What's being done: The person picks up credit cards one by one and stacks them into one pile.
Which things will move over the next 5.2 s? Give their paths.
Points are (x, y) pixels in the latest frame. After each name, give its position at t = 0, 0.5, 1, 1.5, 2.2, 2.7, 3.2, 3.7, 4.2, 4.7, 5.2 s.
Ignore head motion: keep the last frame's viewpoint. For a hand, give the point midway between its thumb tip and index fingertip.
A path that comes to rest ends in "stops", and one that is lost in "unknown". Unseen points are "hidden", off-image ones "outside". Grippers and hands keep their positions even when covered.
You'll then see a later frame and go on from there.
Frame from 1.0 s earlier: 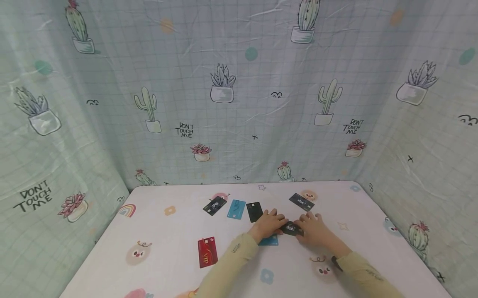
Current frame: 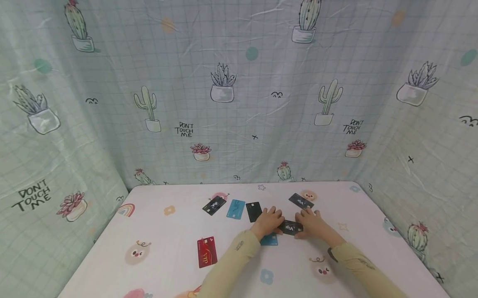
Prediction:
black VIP card: (291, 228) (291, 228) (291, 228) (292, 228) (293, 228) (294, 228) (294, 227) (293, 227) (290, 229) (285, 232) (280, 236)
left hand: (282, 228) (282, 229) (283, 229) (283, 228) (284, 228) (284, 227) (286, 226) (283, 227) (280, 229) (276, 234) (269, 238)
right hand: (294, 231) (295, 231) (295, 231) (295, 231) (295, 231) (295, 230) (297, 229) (295, 229) (293, 231) (289, 234) (286, 237)

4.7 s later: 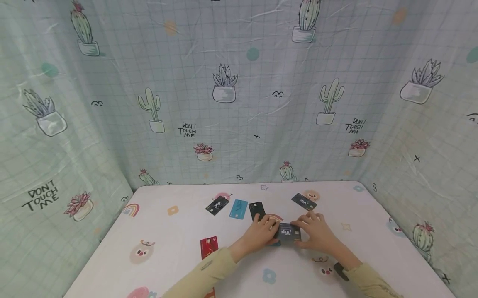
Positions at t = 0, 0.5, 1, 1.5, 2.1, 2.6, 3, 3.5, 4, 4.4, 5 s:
black VIP card: (288, 232) (282, 235) (276, 238) (270, 239) (266, 238) (266, 237) (266, 237) (265, 236) (265, 236) (265, 236) (269, 238)
left hand: (278, 233) (272, 237) (265, 240) (260, 241) (255, 239) (256, 238) stops
right hand: (292, 234) (288, 237) (283, 240) (277, 241) (272, 240) (272, 239) (273, 239) (274, 239) (274, 239) (274, 239) (279, 235)

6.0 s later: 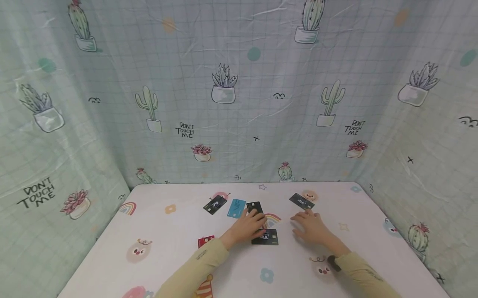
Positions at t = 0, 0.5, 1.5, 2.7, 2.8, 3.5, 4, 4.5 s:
black VIP card: (302, 202) (302, 202) (303, 202) (295, 212) (294, 213) (295, 217) stops
left hand: (265, 226) (275, 217) (291, 215) (291, 220) stops
right hand: (291, 226) (299, 216) (304, 212) (300, 216) stops

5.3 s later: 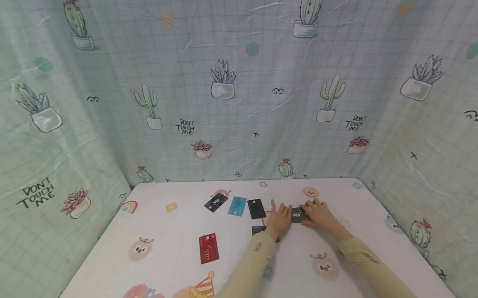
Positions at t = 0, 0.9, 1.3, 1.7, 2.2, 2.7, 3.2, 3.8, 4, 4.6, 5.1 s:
black VIP card: (297, 214) (295, 219) (293, 219) (285, 224) (277, 228) (269, 233) (266, 231) stops
left hand: (290, 215) (286, 220) (284, 222) (276, 227) (267, 232) (258, 235) stops
right hand: (301, 215) (298, 220) (295, 221) (288, 225) (280, 228) (272, 233) (272, 232) (272, 233) stops

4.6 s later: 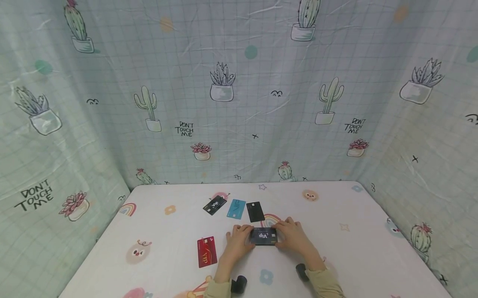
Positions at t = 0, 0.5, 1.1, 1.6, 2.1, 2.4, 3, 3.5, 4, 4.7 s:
left hand: (253, 237) (253, 238) (253, 238) (253, 239) (253, 239) (253, 239) (253, 238) (246, 229) (235, 225) (200, 225)
right hand: (272, 238) (273, 238) (273, 238) (273, 240) (273, 240) (273, 240) (273, 240) (271, 234) (267, 234) (250, 246)

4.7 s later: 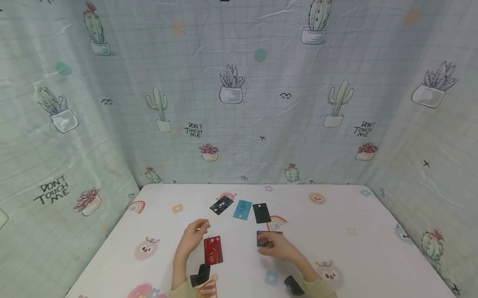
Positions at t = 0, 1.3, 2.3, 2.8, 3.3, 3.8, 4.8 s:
left hand: (207, 224) (206, 236) (205, 253) (208, 254) (207, 252) (208, 253) (212, 255)
right hand: (256, 247) (224, 260) (227, 263) (230, 257) (229, 255) stops

